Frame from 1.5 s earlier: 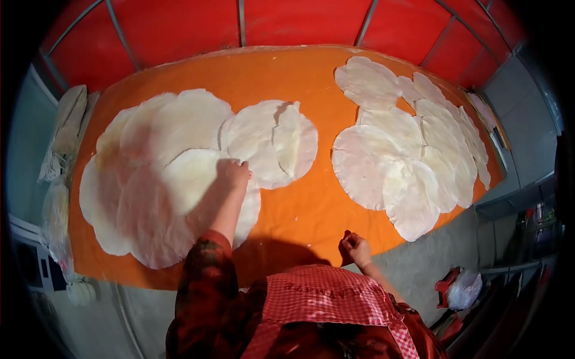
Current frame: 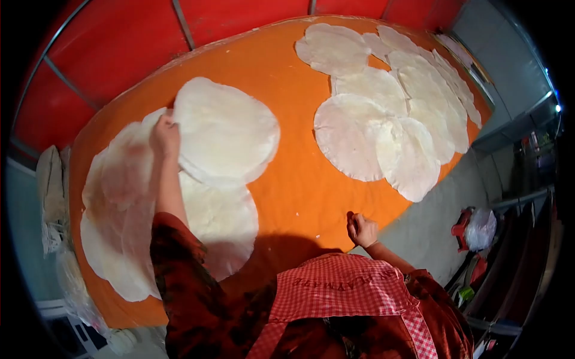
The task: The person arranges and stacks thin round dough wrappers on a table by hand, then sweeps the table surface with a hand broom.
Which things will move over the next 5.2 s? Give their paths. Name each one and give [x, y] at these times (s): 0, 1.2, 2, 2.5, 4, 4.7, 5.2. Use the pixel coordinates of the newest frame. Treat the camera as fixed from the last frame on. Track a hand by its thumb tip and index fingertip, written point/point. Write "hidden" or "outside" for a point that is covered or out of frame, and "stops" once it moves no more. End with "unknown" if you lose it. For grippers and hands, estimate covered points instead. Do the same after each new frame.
thin round dough wrapper: [225, 128] [213, 125] stops
thin round dough wrapper: [350, 136] [356, 136] [419, 156] [427, 161] [264, 193] [276, 185] [276, 185]
thin round dough wrapper: [409, 159] [409, 159] [419, 162] [423, 164] [268, 198] [271, 191] [271, 191]
left hand: [172, 128]/[170, 125] [316, 222]/[314, 217] [312, 221]/[307, 216] [317, 222]/[313, 219] [315, 228]/[310, 225] [332, 229]/[326, 237] [343, 206]/[340, 211]
right hand: [351, 221]/[356, 221] [398, 142]/[399, 141] [445, 163]/[441, 155] [454, 156]/[453, 160] [306, 249]/[289, 244] [378, 189]/[377, 190] [410, 117]/[412, 120]

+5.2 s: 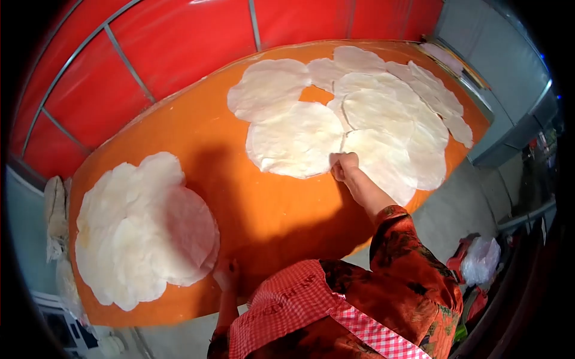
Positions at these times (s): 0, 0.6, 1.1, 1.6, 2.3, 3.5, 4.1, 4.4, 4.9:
thin round dough wrapper: [295, 139] [300, 95] [296, 134] [269, 103] [188, 166] stops
thin round dough wrapper: hidden [290, 145] [296, 138] [261, 107] [186, 166] hidden hidden hidden hidden
thin round dough wrapper: [268, 89] [268, 89] [268, 89] [268, 89] [268, 89] [262, 96] [263, 84] [203, 121] [236, 225]
thin round dough wrapper: hidden hidden hidden hidden hidden [260, 94] [261, 85] [193, 127] [229, 234]
left hand: [235, 261]/[232, 266] [234, 260]/[231, 265] [234, 260]/[232, 265] [232, 261]/[229, 265] [233, 259]/[231, 261] [230, 250]/[229, 254] [231, 259]/[229, 264] [231, 261]/[228, 263] [216, 272]/[222, 259]
right hand: [334, 157]/[337, 162] [325, 82]/[322, 83] [337, 142]/[340, 143] [268, 79]/[267, 73] [241, 141]/[241, 144] [273, 101]/[276, 96] [270, 61]/[268, 59] [215, 158]/[196, 147] [252, 280]/[237, 258]

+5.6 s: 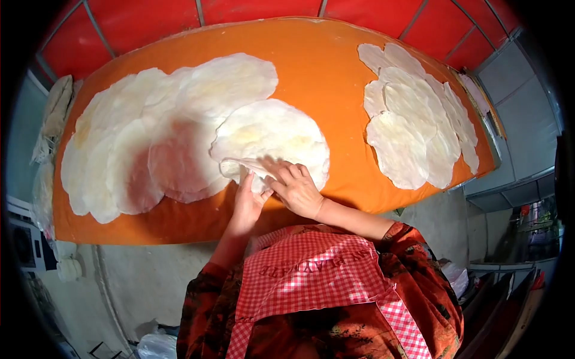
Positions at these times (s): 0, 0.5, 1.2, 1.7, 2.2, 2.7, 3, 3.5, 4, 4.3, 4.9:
thin round dough wrapper: [271, 144] [267, 139] [355, 148] [280, 109] [272, 145] [270, 149] [268, 142] [310, 52] [292, 168] [316, 161] [253, 44]
thin round dough wrapper: [270, 153] [265, 148] [261, 153] [263, 169] stops
left hand: [250, 172]/[257, 166] [232, 165]/[216, 149] [221, 177]/[225, 169] [219, 193]/[217, 187] [224, 183]/[220, 178] [231, 174]/[223, 173] [223, 163]/[215, 158] [226, 163]/[229, 156] [261, 185]/[263, 178] [301, 183]/[304, 173] [231, 162]/[254, 159]
right hand: [278, 190]/[271, 179] [282, 179]/[277, 174] [413, 87]/[414, 86] [285, 166]/[278, 157] [280, 181]/[273, 170] [287, 188]/[278, 175] [294, 164]/[290, 155] [322, 58]/[318, 40] [296, 144]/[301, 146] [280, 161]/[290, 151] [310, 94]/[300, 86]

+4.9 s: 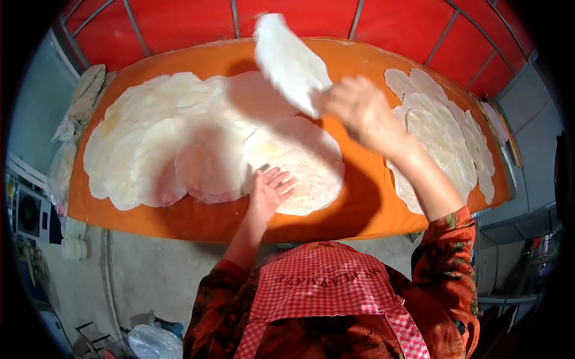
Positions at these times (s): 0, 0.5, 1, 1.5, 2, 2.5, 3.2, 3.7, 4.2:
thin round dough wrapper: [290, 65] [285, 179] [291, 166] [297, 166] stops
thin round dough wrapper: [415, 176] [415, 176] [415, 176] [415, 176] [415, 176] [410, 168] [429, 143] [420, 141] [412, 56]
left hand: [258, 170]/[279, 170] [243, 184]/[244, 177] [249, 174]/[244, 171] [241, 175]/[236, 172] [298, 213]/[297, 212] [335, 222]/[335, 219] [364, 189]/[364, 187] [362, 188]/[362, 186] [357, 189]/[356, 188]
right hand: [337, 114]/[329, 107] [334, 171]/[327, 170] [341, 166]/[335, 162] [350, 181]/[346, 171] [430, 202]/[436, 203] [435, 187]/[435, 187] [450, 156]/[449, 156] [447, 154]/[447, 153] [424, 68]/[419, 59]

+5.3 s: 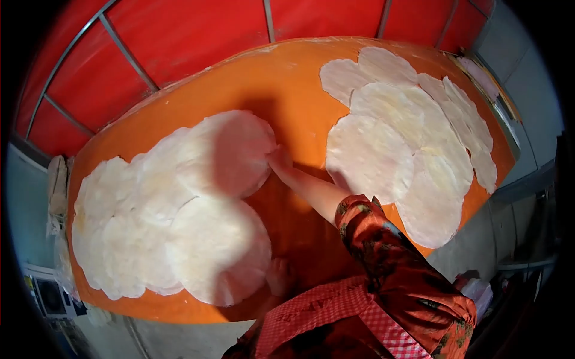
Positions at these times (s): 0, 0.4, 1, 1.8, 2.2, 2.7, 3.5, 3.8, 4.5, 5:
thin round dough wrapper: [368, 159] [368, 159] [368, 159] [368, 159] [374, 164] [433, 200] [460, 196] [401, 202] [336, 224] [334, 219]
thin round dough wrapper: [431, 199] [431, 199] [431, 199] [431, 199] [431, 199] [425, 202] [453, 189] [390, 189] [334, 224] [333, 222]
left hand: [290, 266]/[288, 265] [290, 266]/[288, 266] [292, 266]/[289, 264] [292, 265]/[289, 262] [293, 265]/[292, 262] [293, 264]/[292, 264] [299, 260]/[296, 262] [280, 272]/[290, 263] [295, 255]/[286, 256] [292, 247]/[285, 243]
right hand: [266, 154]/[270, 150] [266, 154]/[268, 152] [265, 159]/[266, 162] [383, 160]/[384, 160] [408, 167]/[412, 169] [459, 205]/[459, 204] [473, 167]/[474, 164] [393, 251]/[389, 245] [355, 271]/[349, 267] [353, 273]/[347, 268]

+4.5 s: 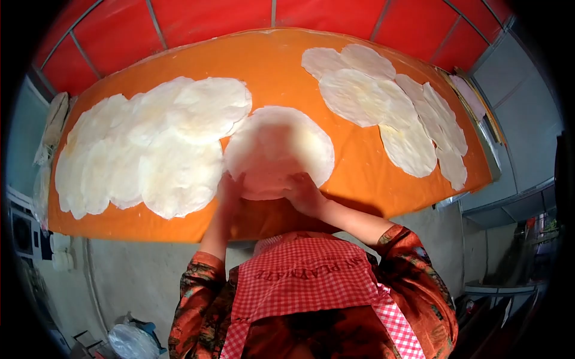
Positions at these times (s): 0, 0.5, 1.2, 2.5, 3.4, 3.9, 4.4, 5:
thin round dough wrapper: [279, 153] [280, 153] [343, 182] [237, 160] [245, 158] stops
thin round dough wrapper: [279, 155] [280, 156] [259, 167] [258, 152] hidden hidden hidden hidden
thin round dough wrapper: [353, 97] [353, 97] [353, 97] [353, 97] [353, 97] [351, 98] [356, 66] [349, 97]
left hand: [241, 177]/[233, 178] [241, 172]/[236, 170] [214, 165]/[213, 158] [188, 174]/[196, 175] [236, 189]/[225, 185] [315, 177]/[315, 173] stops
right hand: [286, 190]/[282, 186] [286, 196]/[282, 191] [396, 163]/[399, 165] [255, 209]/[249, 204] [336, 150]/[335, 150] [379, 114]/[380, 115] [373, 58]/[373, 59] [374, 94]/[371, 90]

